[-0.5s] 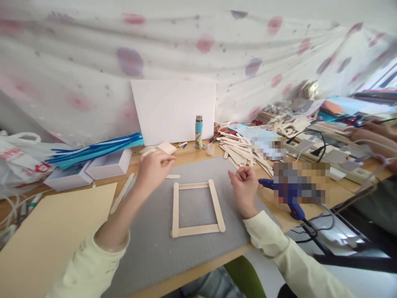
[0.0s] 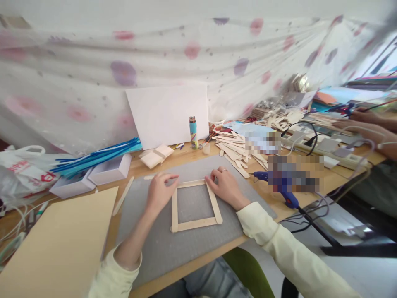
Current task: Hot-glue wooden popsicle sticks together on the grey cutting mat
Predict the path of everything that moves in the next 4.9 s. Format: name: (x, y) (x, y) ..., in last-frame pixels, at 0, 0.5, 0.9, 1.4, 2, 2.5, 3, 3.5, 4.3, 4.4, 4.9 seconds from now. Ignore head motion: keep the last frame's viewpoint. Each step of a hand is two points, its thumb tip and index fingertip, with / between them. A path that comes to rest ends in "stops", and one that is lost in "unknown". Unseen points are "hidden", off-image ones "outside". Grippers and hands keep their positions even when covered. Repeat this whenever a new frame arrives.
square popsicle-stick frame: (195, 204) (195, 204) (195, 204) (195, 204) (195, 204) (195, 204) (195, 204) (186, 199) (183, 206) stops
wooden popsicle stick: (152, 177) (152, 177) (152, 177) (152, 177) (152, 177) (152, 177) (152, 177) (152, 177) (159, 174) (157, 171) (141, 182)
left hand: (179, 179)/(182, 177) (213, 193)/(209, 202) (215, 195)/(211, 203) (167, 184)/(171, 181) (174, 185)/(176, 182) (172, 184)/(173, 179) (176, 192)/(172, 197) (180, 180)/(183, 177) (159, 175)/(158, 171) (155, 173)/(154, 172) (137, 187)/(142, 183)
right hand: (207, 177)/(211, 183) (206, 176)/(208, 183) (229, 157)/(227, 152) (213, 173)/(209, 171) (208, 177)/(205, 177) (214, 172)/(208, 169) (207, 176)/(206, 179) (212, 192)/(217, 201) (222, 192)/(224, 206) (223, 188)/(223, 202) (236, 168)/(233, 168)

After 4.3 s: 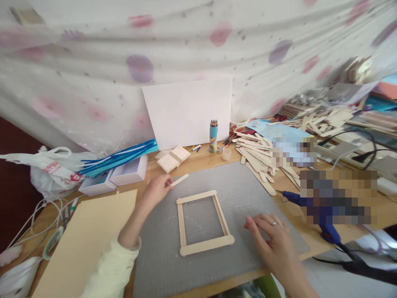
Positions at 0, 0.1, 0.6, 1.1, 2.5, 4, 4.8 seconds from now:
wooden popsicle stick: (176, 182) (174, 180) (158, 190) (161, 191) (160, 200) stops
wooden popsicle stick: hidden hidden hidden hidden (226, 202) (223, 215) (224, 215)
left hand: (176, 184)/(174, 179) (172, 183)/(170, 180) (155, 195)/(159, 190) (153, 194)/(160, 190) (193, 207)/(195, 203) (188, 212)/(194, 210) (205, 250)/(205, 229)
right hand: (247, 219)/(247, 232) (249, 216)/(248, 228) (262, 186)/(257, 185) (256, 182)/(261, 177) (232, 212)/(230, 213) (225, 209)/(231, 223) (223, 210)/(229, 223)

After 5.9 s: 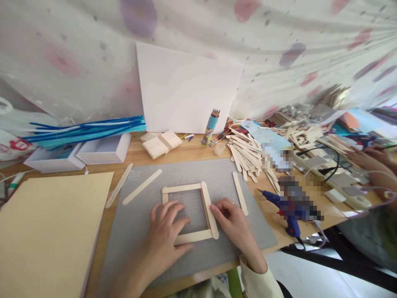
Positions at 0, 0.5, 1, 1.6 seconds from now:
wooden popsicle stick: (240, 193) (239, 190) (212, 206) (234, 199)
left hand: (189, 245)/(190, 224) (188, 219)/(194, 218) (186, 220)/(192, 223) (187, 223)/(193, 226)
right hand: (212, 204)/(218, 216) (241, 196)/(245, 198) (217, 211)/(220, 223) (237, 199)/(238, 209)

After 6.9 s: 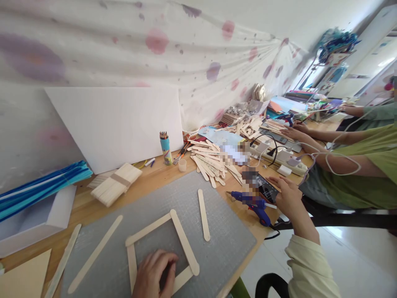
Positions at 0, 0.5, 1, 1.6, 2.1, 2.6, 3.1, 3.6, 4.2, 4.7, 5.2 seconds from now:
wooden popsicle stick: (185, 242) (185, 242) (185, 242) (185, 242) (185, 242) (185, 242) (184, 241) (176, 242) (181, 242) stops

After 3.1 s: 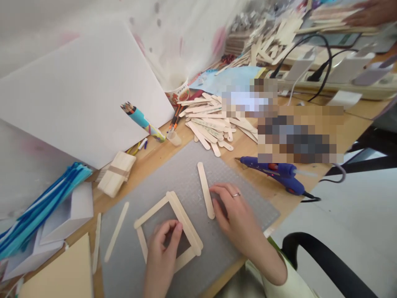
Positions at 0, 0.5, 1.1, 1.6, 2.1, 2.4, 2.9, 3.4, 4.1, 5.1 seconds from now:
square popsicle-stick frame: (167, 236) (167, 236) (167, 236) (167, 236) (167, 236) (167, 236) (167, 236) (167, 236) (167, 236) (144, 259)
wooden popsicle stick: (184, 223) (173, 226) (181, 224) (181, 224) (181, 225) (181, 224) (183, 224) (186, 224) (113, 236) (117, 242)
left hand: (181, 221)/(182, 230) (173, 223)/(174, 228) (179, 224)/(177, 234) (178, 224)/(177, 234) (178, 225)/(176, 232) (177, 224)/(176, 233) (181, 223)/(181, 229) (181, 221)/(186, 230) (111, 237)/(122, 239) (146, 243)/(161, 229)
right hand: (217, 199)/(208, 192) (222, 199)/(208, 195) (220, 200)/(209, 196) (219, 201)/(209, 198) (220, 201)/(209, 198) (220, 201)/(209, 197) (220, 199)/(209, 199) (206, 209)/(202, 208) (186, 221)/(194, 229) (158, 264)/(164, 277)

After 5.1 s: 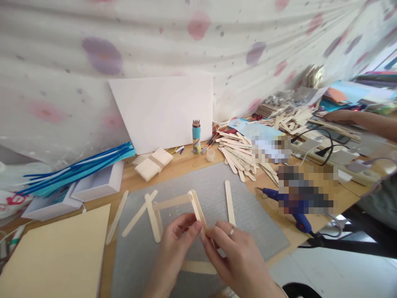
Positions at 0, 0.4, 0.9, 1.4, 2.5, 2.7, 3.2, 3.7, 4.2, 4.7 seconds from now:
square popsicle-stick frame: (185, 236) (191, 249) (193, 249) (188, 240) (187, 241) (188, 240) (188, 243) (194, 233) stops
wooden popsicle stick: (153, 218) (153, 218) (153, 218) (153, 218) (153, 218) (153, 218) (153, 218) (153, 218) (146, 226) (148, 226)
wooden popsicle stick: (230, 204) (230, 204) (230, 204) (230, 204) (230, 204) (230, 204) (230, 204) (230, 204) (230, 204) (218, 231)
left hand: (201, 218)/(202, 217) (192, 231)/(197, 225) (189, 236)/(197, 229) (193, 233)/(198, 226) (190, 214)/(196, 205) (195, 208)/(201, 204) (194, 206)/(200, 205) (150, 220)/(151, 219) (149, 235)/(144, 253) (153, 237)/(145, 260)
right hand: (211, 236)/(211, 249) (240, 241)/(254, 272) (235, 244)/(231, 237) (204, 242)/(207, 265) (219, 219)/(226, 230) (205, 218)/(209, 227) (205, 217)/(207, 228) (221, 206)/(237, 219) (225, 195)/(235, 206) (217, 220)/(227, 240)

